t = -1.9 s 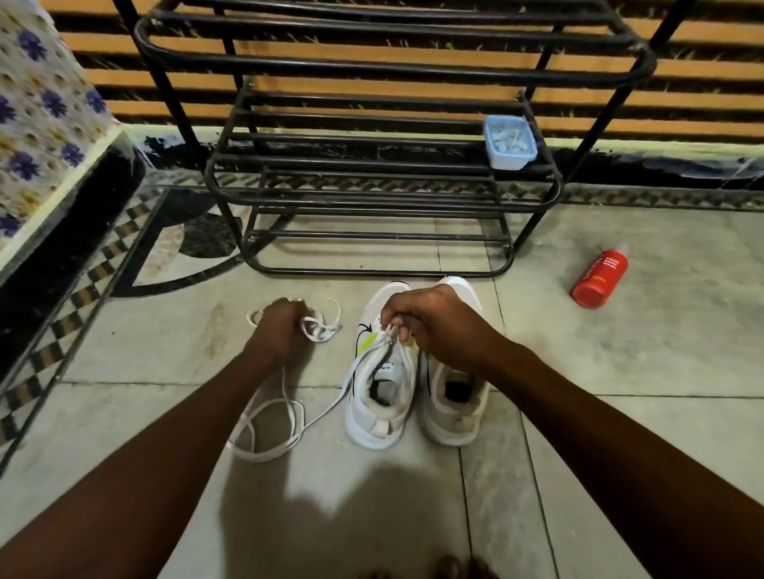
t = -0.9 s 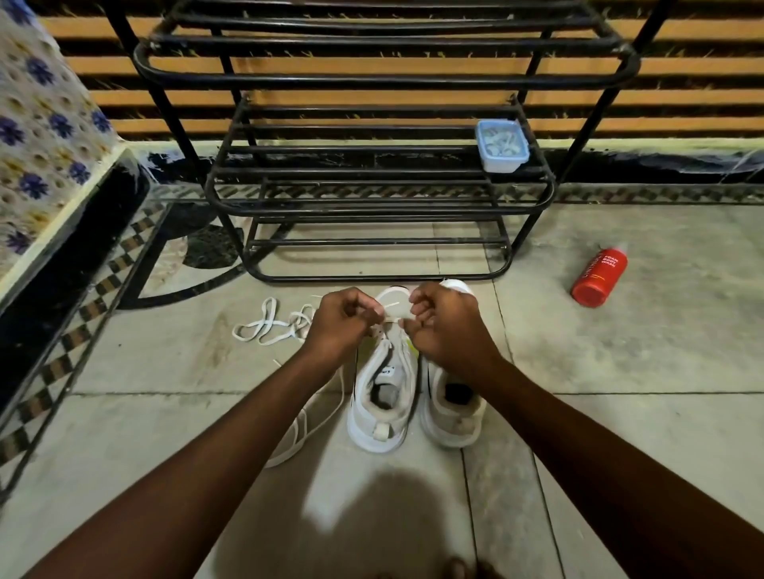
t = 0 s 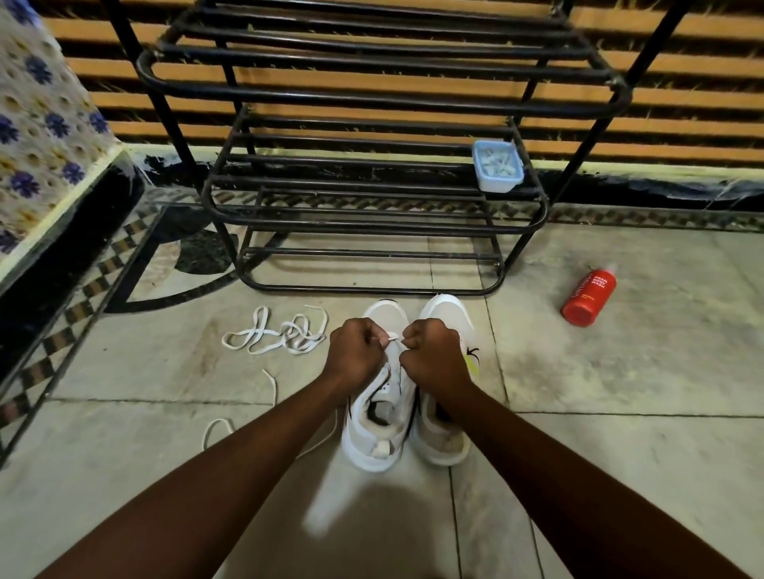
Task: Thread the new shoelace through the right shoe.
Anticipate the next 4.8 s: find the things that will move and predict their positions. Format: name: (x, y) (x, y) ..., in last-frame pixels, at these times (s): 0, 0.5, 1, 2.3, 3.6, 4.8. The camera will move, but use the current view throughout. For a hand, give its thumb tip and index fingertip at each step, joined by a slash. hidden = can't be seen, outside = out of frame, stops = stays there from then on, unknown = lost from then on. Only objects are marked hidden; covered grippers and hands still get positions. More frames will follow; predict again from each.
white shoelace: (333, 430) (333, 433) (260, 423) (258, 422) (409, 339) (408, 340)
left hand: (375, 341)/(386, 345) (379, 349)/(387, 356) (383, 347)/(392, 356) (376, 354)/(392, 350) (389, 349)/(390, 348) (387, 350)/(390, 346)
right hand: (407, 356)/(408, 340) (417, 355)/(411, 341) (413, 359)/(408, 341) (409, 336)/(402, 332) (464, 327)/(463, 325) (434, 330)/(430, 314)

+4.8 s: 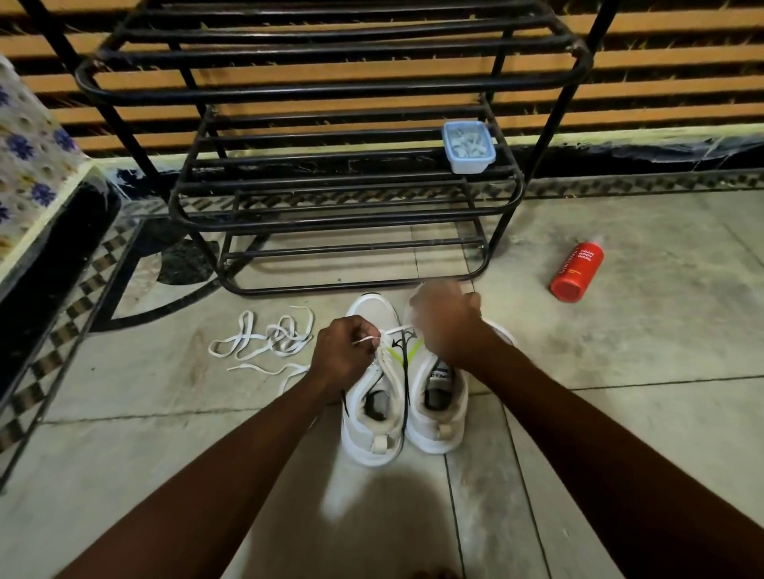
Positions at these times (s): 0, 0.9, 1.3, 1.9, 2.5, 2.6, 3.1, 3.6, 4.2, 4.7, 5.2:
white shoelace: (394, 332) (381, 332) (353, 304) (352, 306) (351, 280) (353, 288) (373, 329) (384, 312) (367, 329) (449, 300) (450, 300)
left hand: (375, 343)/(377, 340) (373, 331)/(372, 331) (332, 308)/(332, 308) (217, 343)/(221, 349) (332, 280)/(334, 278) (332, 290)/(336, 288) (358, 331)/(349, 326) (362, 329)/(363, 304) (367, 361)/(355, 350) (353, 345)/(348, 337) (350, 345)/(357, 343)
right hand: (419, 320)/(414, 304) (404, 339)/(391, 312) (362, 306)/(362, 305) (411, 286)/(414, 292) (368, 281)/(364, 286) (372, 285)/(370, 291) (383, 268)/(387, 291) (396, 290)/(393, 292) (386, 316)/(389, 322) (382, 336)/(374, 338) (370, 334)/(374, 326)

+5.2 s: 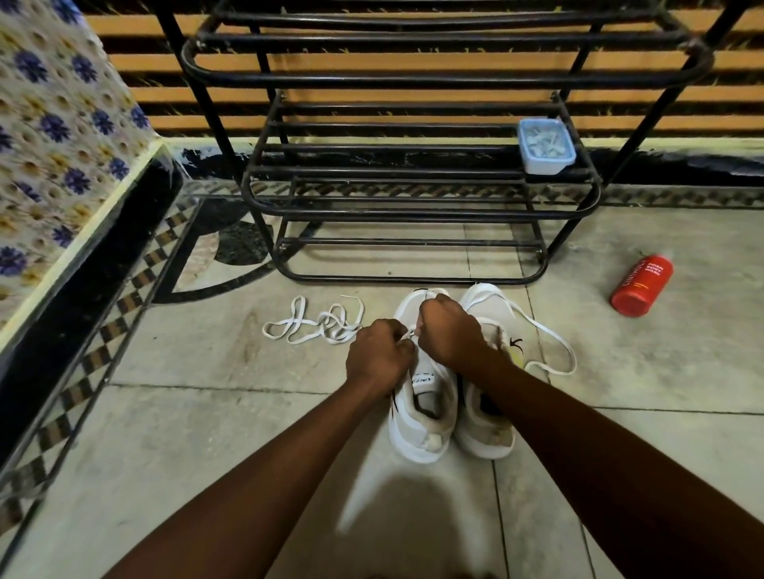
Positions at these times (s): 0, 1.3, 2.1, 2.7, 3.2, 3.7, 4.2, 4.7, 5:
white shoelace: (511, 304) (513, 308) (512, 306) (510, 303) (424, 322) (416, 322) (417, 319) (398, 324) (399, 319)
left hand: (404, 340)/(410, 338) (403, 343)/(408, 353) (408, 341)/(405, 353) (401, 337)/(398, 333) (382, 311)/(394, 307) (388, 321)/(385, 317) (394, 333)/(404, 308) (387, 260)/(386, 272) (396, 299)/(397, 302)
right hand: (423, 331)/(426, 323) (425, 330)/(423, 312) (426, 331)/(426, 297) (425, 329)/(430, 308) (422, 385)/(426, 376) (431, 371)/(433, 359) (419, 393)/(426, 371) (419, 385)/(427, 366) (421, 377)/(428, 359)

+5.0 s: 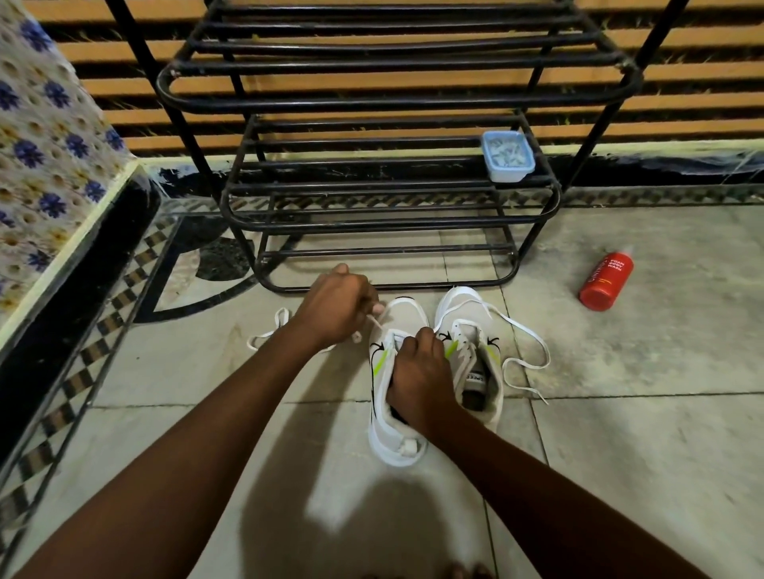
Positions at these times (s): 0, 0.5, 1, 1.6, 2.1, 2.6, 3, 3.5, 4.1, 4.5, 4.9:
white shoelace: (380, 325) (383, 323) (379, 303) (391, 270) (387, 249) (404, 223) (409, 201) (400, 205) (397, 208) (384, 228) (415, 355)
white sneaker with neon green accents: (395, 384) (409, 393) stops
left hand: (375, 306)/(377, 309) (381, 279)/(378, 282) (371, 235)/(375, 239) (361, 123)/(396, 128) (377, 46)/(394, 92) outside outside outside outside outside (390, 213)/(387, 223)
right hand: (404, 379)/(410, 362) (424, 337)/(426, 313) (432, 316)/(438, 323) (489, 144)/(479, 171) outside outside outside outside outside outside (472, 142)/(482, 191)

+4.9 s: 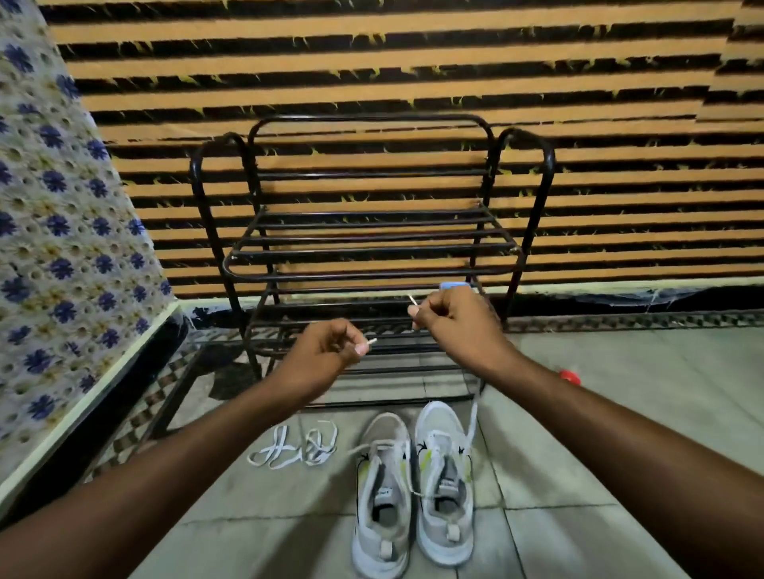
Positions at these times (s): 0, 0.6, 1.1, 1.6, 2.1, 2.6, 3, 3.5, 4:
white shoelace: (382, 445) (380, 449) (378, 446) (367, 435) (376, 439) (350, 369) (400, 330) (394, 329) (391, 330)
white sneaker with neon green accents: (382, 493) (384, 489) (379, 481) (379, 481) (383, 467) stops
left hand: (364, 345)/(363, 351) (365, 454)/(369, 449) (359, 442)/(354, 435) (338, 415)/(348, 408) (374, 384)/(378, 381) (361, 254)/(370, 259) (362, 196)/(374, 195) (354, 179)/(366, 177) (362, 173)/(367, 169)
right hand: (411, 303)/(420, 331) (393, 451)/(392, 466) (377, 474)/(370, 476) (378, 479)/(372, 481) (408, 407)/(398, 410) (420, 243)/(417, 234) (403, 205)/(403, 195) (391, 212)/(399, 193) (383, 214)/(393, 190)

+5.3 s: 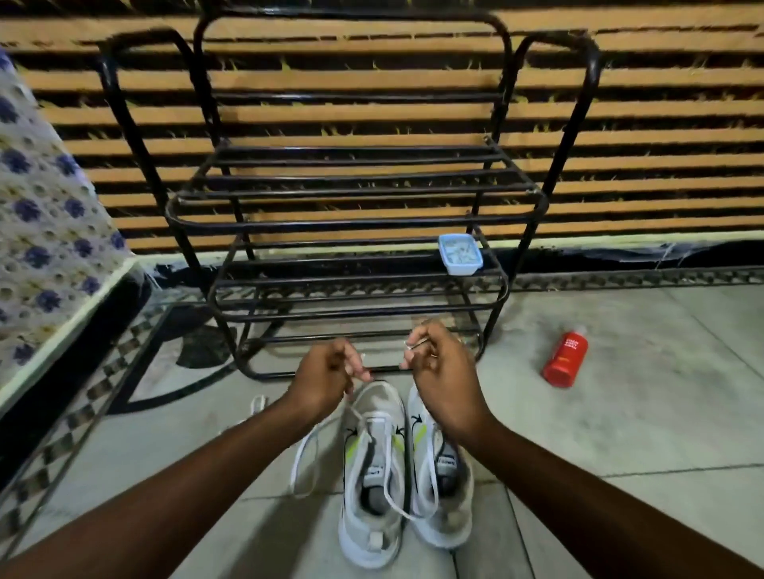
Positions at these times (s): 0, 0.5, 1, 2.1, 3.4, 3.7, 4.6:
white shoelace: (380, 420) (383, 446) (389, 453) (399, 428) (394, 276) stops
left hand: (339, 371)/(357, 372) (379, 423)/(371, 403) (373, 429)/(375, 411) (371, 420)/(375, 409) (354, 84)/(369, 90) (350, 80)/(367, 87) (346, 84)/(360, 92)
right hand: (421, 357)/(410, 348) (381, 417)/(391, 405) (399, 411)/(396, 400) (410, 398)/(399, 402) (398, 65)/(421, 9) (393, 72)/(417, 23) (388, 67)/(414, 28)

